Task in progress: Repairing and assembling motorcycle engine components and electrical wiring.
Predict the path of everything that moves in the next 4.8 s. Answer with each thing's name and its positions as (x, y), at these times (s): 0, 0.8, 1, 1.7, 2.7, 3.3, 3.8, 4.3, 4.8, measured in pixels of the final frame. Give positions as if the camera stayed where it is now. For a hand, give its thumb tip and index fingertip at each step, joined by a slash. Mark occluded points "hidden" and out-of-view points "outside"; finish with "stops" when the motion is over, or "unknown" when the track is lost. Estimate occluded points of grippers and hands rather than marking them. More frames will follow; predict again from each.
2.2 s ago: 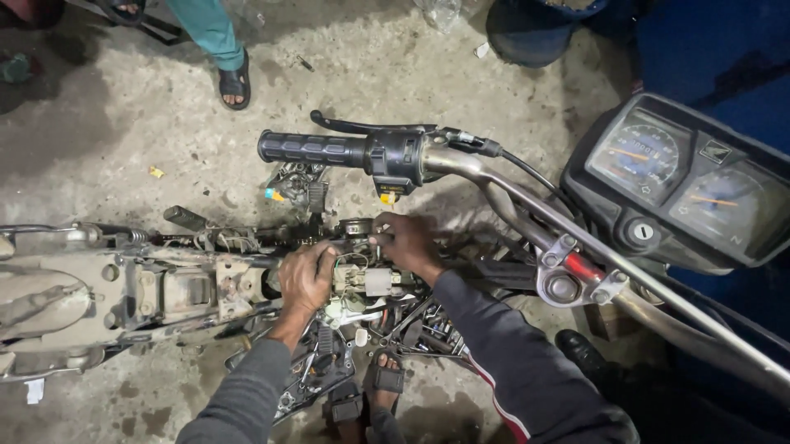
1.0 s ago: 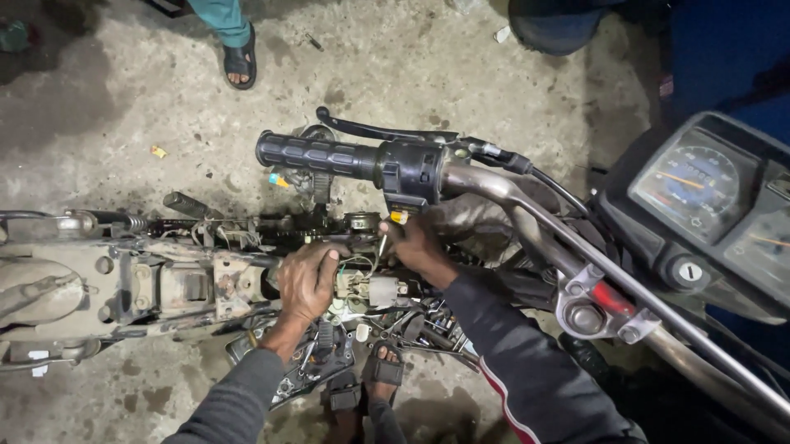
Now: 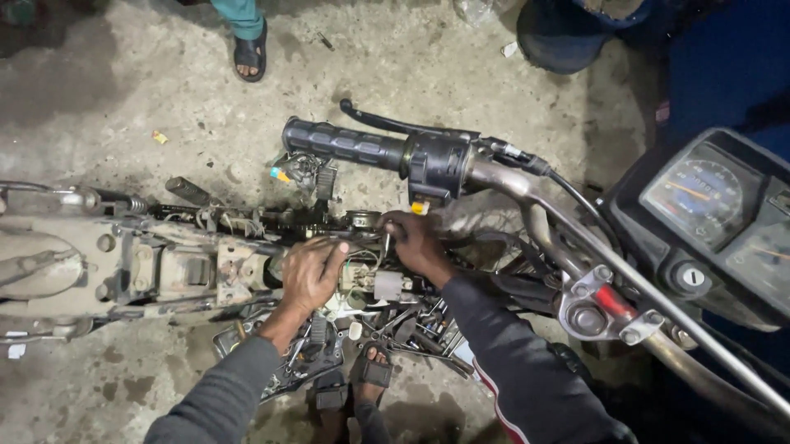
dark metal mounting plate: (363, 241) (366, 241) (368, 240) (361, 239) (356, 248) (345, 241) (341, 234) stops
left hand: (343, 245)/(344, 258) (347, 248)/(340, 267) (347, 246)/(342, 265) (337, 248)/(333, 264) (338, 244)/(344, 242) (327, 241)/(336, 241) (328, 244)/(333, 251) stops
right hand: (383, 231)/(375, 226) (387, 230)/(384, 227) (390, 229)/(386, 229) (389, 235)/(383, 238) (371, 251)/(371, 249) (355, 253)/(348, 244) (354, 259)/(347, 257) (358, 257)/(345, 253) (360, 245)/(345, 236)

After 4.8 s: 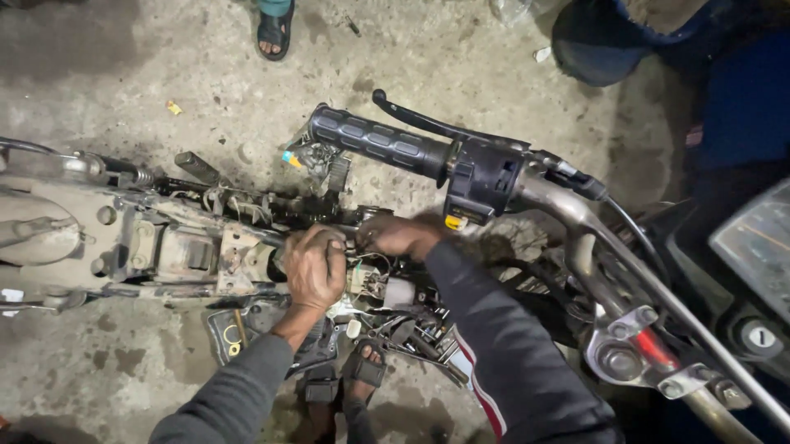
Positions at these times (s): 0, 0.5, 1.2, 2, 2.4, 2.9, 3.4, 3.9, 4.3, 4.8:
left hand: (338, 244)/(342, 251) (343, 246)/(352, 237) (338, 246)/(338, 238) (334, 246)/(332, 237) (351, 228)/(347, 213) (350, 213)/(348, 217) (349, 215)/(354, 216) (328, 231)/(342, 226) (336, 245)/(338, 227) (337, 239)/(338, 222)
right hand: (371, 248)/(356, 236) (353, 250)/(350, 239) (362, 225)/(359, 225) (345, 239)/(343, 235) (367, 222)/(361, 214) (363, 225)/(354, 217) (358, 231)/(348, 221) (346, 251)/(325, 243) (339, 259)/(318, 262) (338, 259)/(322, 264)

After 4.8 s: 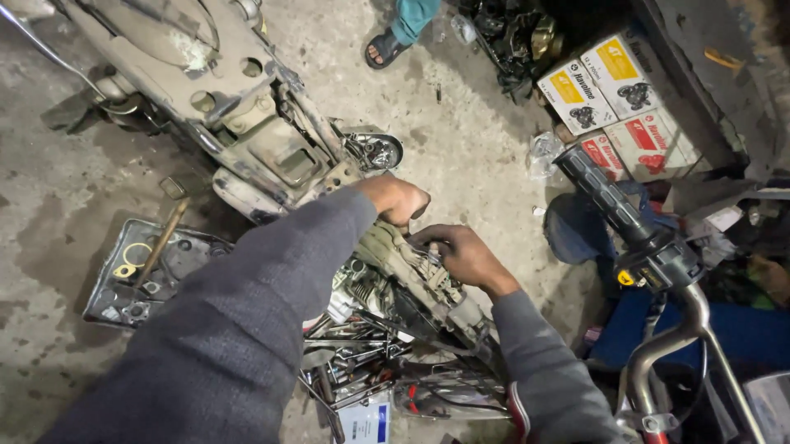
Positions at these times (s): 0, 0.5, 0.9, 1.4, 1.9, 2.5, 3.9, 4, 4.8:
left hand: (403, 232)/(407, 220) (406, 240)/(412, 223) (416, 242)/(419, 227) (418, 243)/(420, 227) (422, 238)/(421, 230) (415, 241)/(421, 237) (416, 228)/(428, 226) (415, 226)/(429, 229) (410, 253)/(417, 258)
right hand: (430, 247)/(409, 243) (422, 251)/(413, 243) (419, 246)/(411, 240) (426, 248)/(424, 236) (427, 249)/(423, 229) (435, 252)/(432, 260) (446, 262)/(434, 261) (441, 263)/(434, 261) (487, 266)/(475, 271)

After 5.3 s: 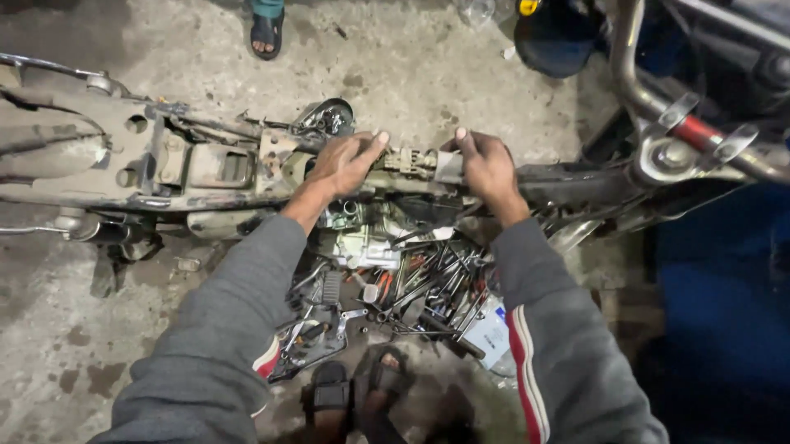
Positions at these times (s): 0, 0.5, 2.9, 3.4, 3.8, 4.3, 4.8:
black metal mounting plate: hidden hidden hidden (342, 320) (360, 333) (408, 236) (398, 216)
left hand: (385, 136)/(375, 160) (393, 160)/(377, 166) unknown
right hand: (459, 132)/(446, 147) (428, 167)/(446, 149) (350, 312)/(352, 311) (354, 318)/(350, 311) (363, 327)/(362, 326) (441, 242)/(445, 233) (429, 219)/(444, 220)

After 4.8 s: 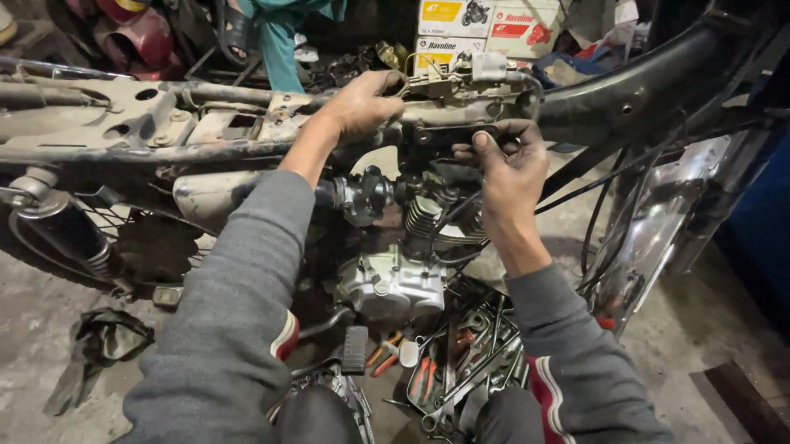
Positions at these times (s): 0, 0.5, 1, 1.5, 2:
left hand: (399, 108)/(404, 73) (422, 146)/(403, 69) (425, 143)/(401, 70) stops
right hand: (477, 131)/(497, 132) (468, 138)/(491, 135) (471, 138)/(480, 140) (469, 130)/(481, 136) unknown

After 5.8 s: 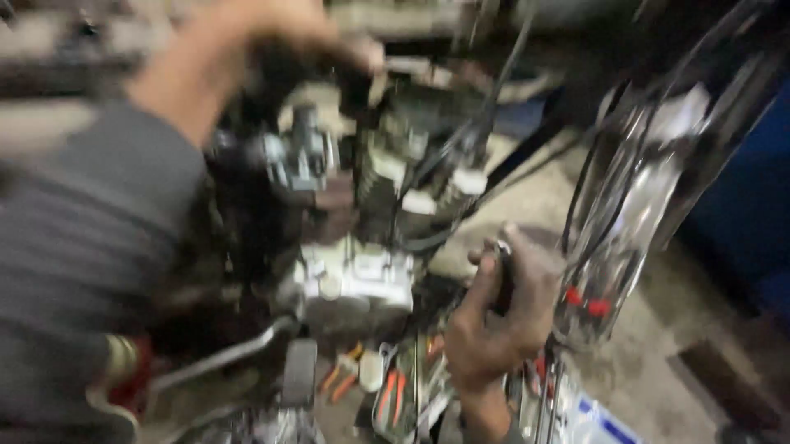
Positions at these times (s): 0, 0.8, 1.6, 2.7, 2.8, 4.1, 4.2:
black metal mounting plate: (389, 72) (392, 54) (395, 46) (394, 41) stops
small steel nut: (500, 248) (447, 25) (450, 28) (455, 27) (454, 22) (456, 18) (453, 25)
left hand: (374, 72)/outside (367, 57)/(348, 14) (372, 52)/outside (432, 37)/(413, 3) (437, 31)/outside (436, 30)/outside (439, 32)/outside
right hand: (486, 252)/(504, 235) (447, 40)/(458, 16) (445, 32)/(457, 25) (448, 36)/(466, 26) (448, 38)/(465, 24) (448, 18)/(456, 51) (447, 32)/(455, 53)

